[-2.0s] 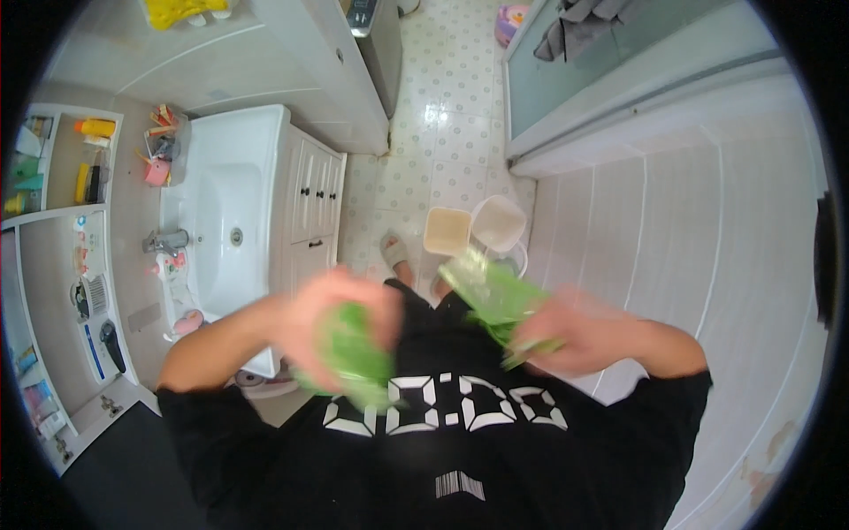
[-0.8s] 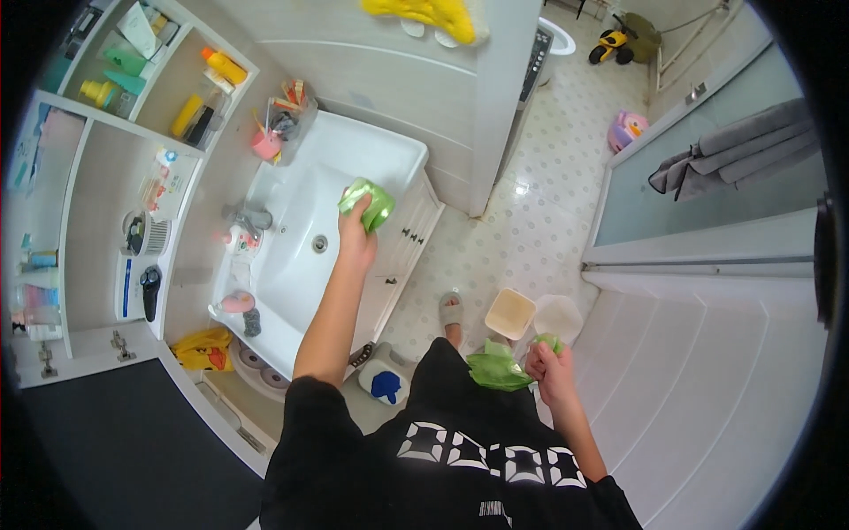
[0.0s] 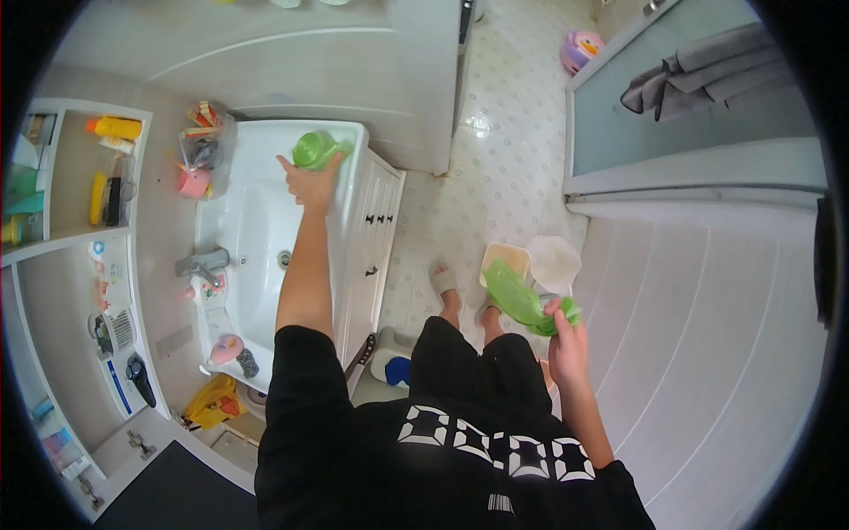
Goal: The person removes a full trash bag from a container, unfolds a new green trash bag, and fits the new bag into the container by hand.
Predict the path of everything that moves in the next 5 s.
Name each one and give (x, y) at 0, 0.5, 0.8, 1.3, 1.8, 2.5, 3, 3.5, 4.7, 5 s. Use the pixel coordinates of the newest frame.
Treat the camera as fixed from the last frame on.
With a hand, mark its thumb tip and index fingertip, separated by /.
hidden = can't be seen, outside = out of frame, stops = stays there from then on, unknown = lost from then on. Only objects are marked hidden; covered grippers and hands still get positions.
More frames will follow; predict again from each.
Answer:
green trash bag: (520, 297) (559, 311) (567, 295) (570, 308) (575, 304) (580, 285) (595, 287) (604, 316) (593, 300) (597, 306)
folded green trash bag: hidden hidden hidden (558, 246) (557, 251) (558, 263) (541, 242) (564, 257) (503, 226) (517, 237)
left hand: (339, 158)/(287, 158) (542, 333)/(555, 290) (572, 307)/(570, 303) (573, 293)/(566, 293) (573, 294)/(570, 298) (575, 303)/(572, 299) (554, 289)/(546, 261) (577, 288)/(581, 271) (522, 249)/(519, 252) (524, 268)/(516, 262)
right hand: (560, 313)/(551, 309) (586, 289)/(572, 283) (585, 321)/(584, 294) (596, 326)/(590, 321) (590, 324)/(592, 321) (598, 310)/(593, 304) (647, 306)/(641, 299) (654, 313)/(645, 308) (653, 316)/(639, 313) (659, 319)/(648, 316)

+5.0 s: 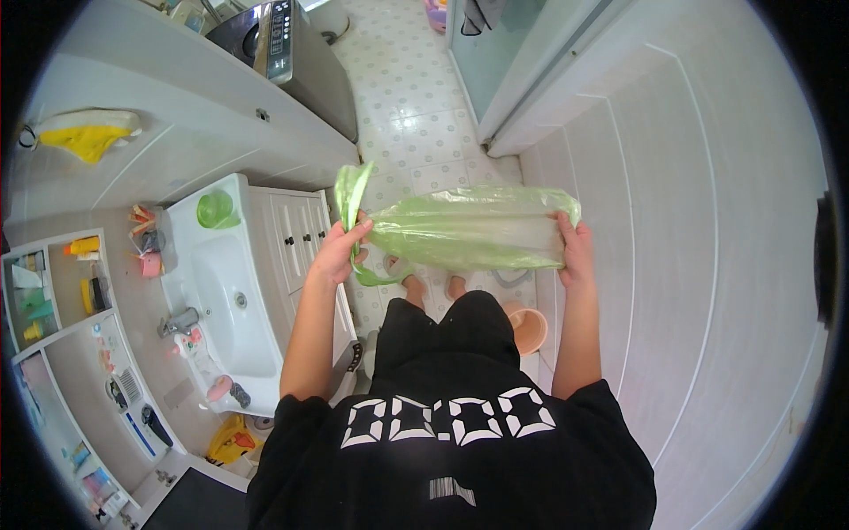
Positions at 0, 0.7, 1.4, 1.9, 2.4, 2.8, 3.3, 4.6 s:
green trash bag: (467, 228) (462, 215) (491, 201) (474, 232) (445, 240) (444, 238) (448, 249) (445, 228)
folded green trash bag: (352, 200) (312, 212) (439, 204) (415, 202) (353, 195) (344, 201) (413, 219) (389, 206)
left hand: (369, 223)/(365, 221) (332, 208)/(329, 196) (483, 238)/(479, 237) (441, 223)/(448, 226) (400, 222)/(395, 218) (364, 219)/(369, 230) (428, 256)/(417, 258) (409, 243)/(409, 232)
right hand: (563, 213)/(552, 216) (574, 214)/(563, 208) (476, 240)/(485, 227) (508, 227)/(499, 220) (512, 231)/(507, 222) (535, 216)/(522, 218) (463, 251)/(464, 237) (480, 242)/(481, 233)

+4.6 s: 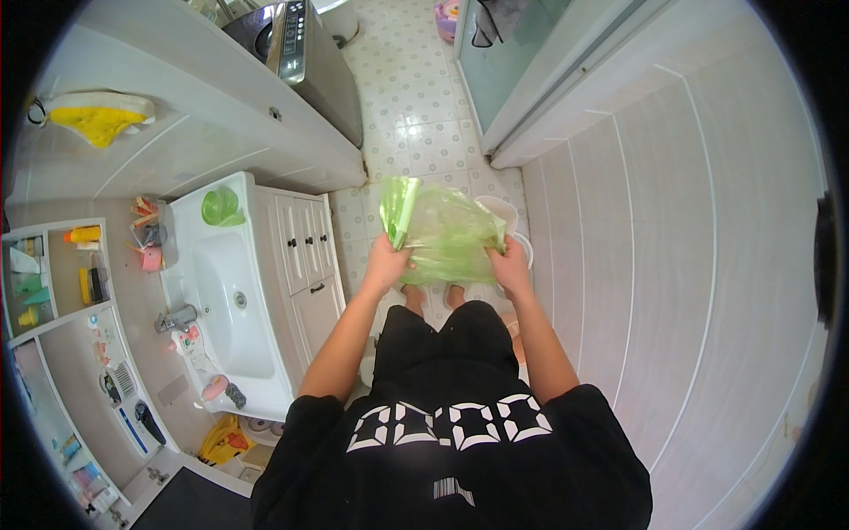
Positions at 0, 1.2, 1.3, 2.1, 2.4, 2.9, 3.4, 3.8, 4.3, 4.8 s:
green trash bag: (451, 236) (450, 237) (451, 237) (451, 244) (455, 236) (454, 246) (460, 238) (469, 239) (472, 249) (479, 237)
folded green trash bag: (397, 212) (403, 214) (402, 214) (406, 224) (416, 218) (382, 221) (381, 207) (368, 202) (391, 208) (395, 195)
left hand: (416, 249)/(415, 239) (417, 241)/(411, 239) (413, 241)/(408, 239) (446, 266)/(442, 248) (431, 259)/(426, 244) (396, 239)/(401, 236) (401, 228)/(389, 223) (400, 222)/(385, 214) (411, 227)/(409, 230) (416, 215)/(416, 217)
right hand: (485, 251)/(486, 242) (479, 232)/(484, 231) (484, 230)/(488, 229) (468, 250)/(469, 236) (476, 255)/(481, 236) (499, 250)/(497, 233) (522, 242)/(523, 234) (542, 253)/(542, 244) (524, 270)/(526, 257) (534, 260)/(537, 247)

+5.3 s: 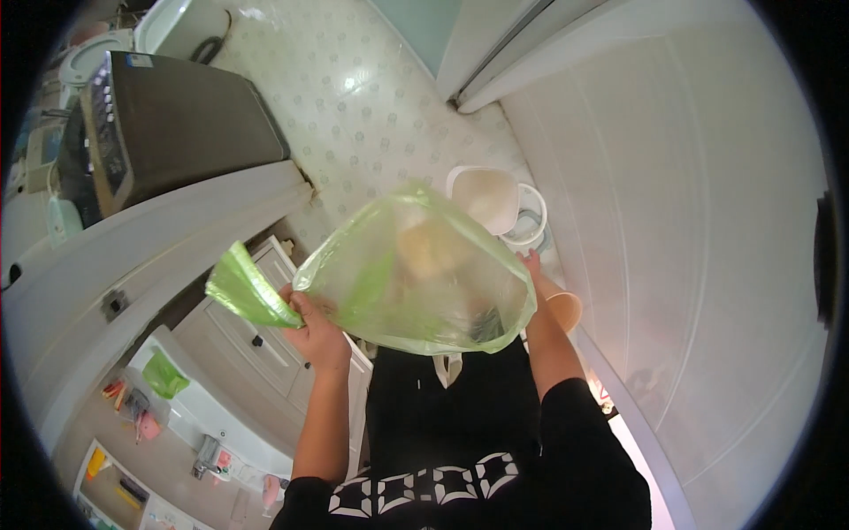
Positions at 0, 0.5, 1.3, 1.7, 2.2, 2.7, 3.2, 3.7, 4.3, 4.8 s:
green trash bag: (417, 274) (423, 195) (463, 166) (469, 177) (461, 201) (456, 195) (453, 195) (449, 198) (453, 200) (463, 203)
folded green trash bag: (252, 290) (284, 236) (327, 216) (363, 199) (353, 211) (353, 182) (374, 155) (376, 159) (372, 155) (361, 214)
left hand: (297, 293)/(296, 282) (323, 236)/(325, 232) (387, 229)/(391, 221) (396, 204)/(394, 201) (385, 212)/(387, 210) (387, 191)/(392, 189) (402, 170)/(400, 167) (402, 177)/(400, 173) (398, 173)/(394, 170) (392, 215)/(391, 210)
right hand: (515, 252)/(528, 248) (514, 222)/(514, 223) (569, 226)/(562, 232) (465, 199)/(456, 188) (460, 186)/(462, 172) (459, 183)/(461, 167) (446, 181)/(446, 166) (446, 186)/(446, 168) (449, 189)/(450, 168) (444, 175)/(447, 173)

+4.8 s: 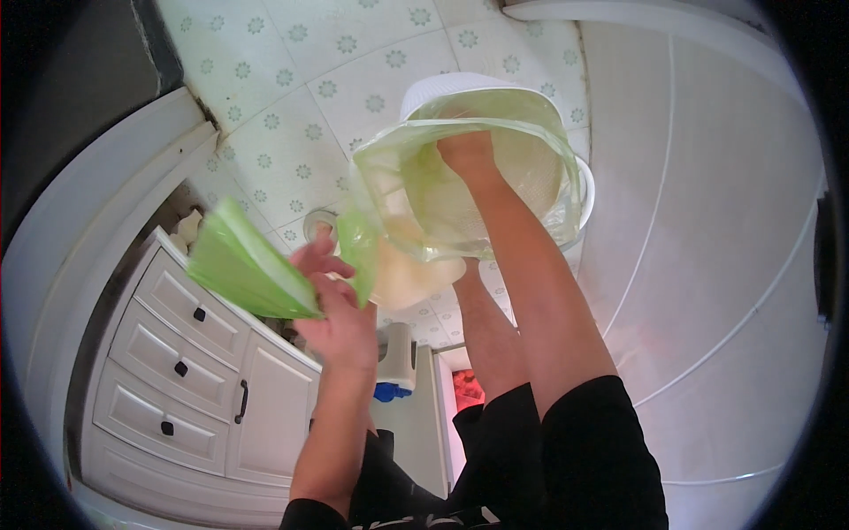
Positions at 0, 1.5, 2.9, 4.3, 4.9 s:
green trash bag: (467, 179) (475, 152) (471, 144) (474, 162) (480, 171)
folded green trash bag: (252, 266) (278, 202) (347, 156) (407, 101) (442, 95)
left hand: (324, 264)/(323, 243) (333, 216)/(335, 215) (377, 193)/(370, 194) (385, 160)/(398, 118) (405, 153)/(415, 110)
right hand: (440, 124)/(445, 118) (419, 139)/(437, 91) (482, 238)/(484, 231) (549, 160)/(546, 156) (535, 136)/(547, 109)

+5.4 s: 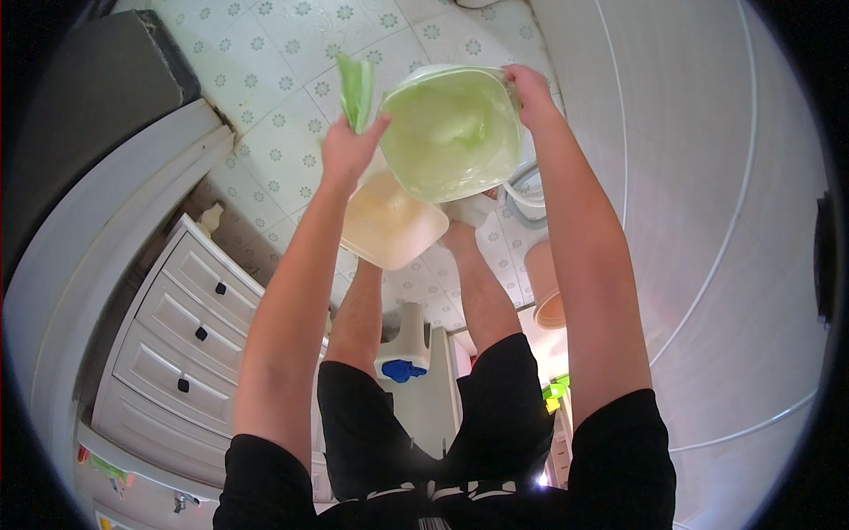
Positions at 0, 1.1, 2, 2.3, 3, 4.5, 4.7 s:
green trash bag: (451, 134) (468, 180) (428, 274) (416, 291) (485, 270) (474, 245) (510, 232)
folded green trash bag: (354, 90) (364, 118) (325, 258) (334, 279) (305, 281) (292, 277) (321, 265)
white trash bin: (451, 134) (468, 175) (417, 266) (400, 277) (470, 287) (460, 254) (500, 249)
left hand: (381, 123)/(364, 120) (372, 180)/(374, 165) (337, 324)/(319, 288) (337, 341)/(307, 293) (342, 358)/(329, 322) (343, 343)/(336, 317) (367, 336)/(359, 308)
right hand: (507, 72)/(499, 75) (566, 98)/(556, 97) (364, 210)/(368, 180) (358, 207)/(364, 173) (387, 199)/(409, 135) (344, 167)/(386, 125) (376, 147)/(367, 136)

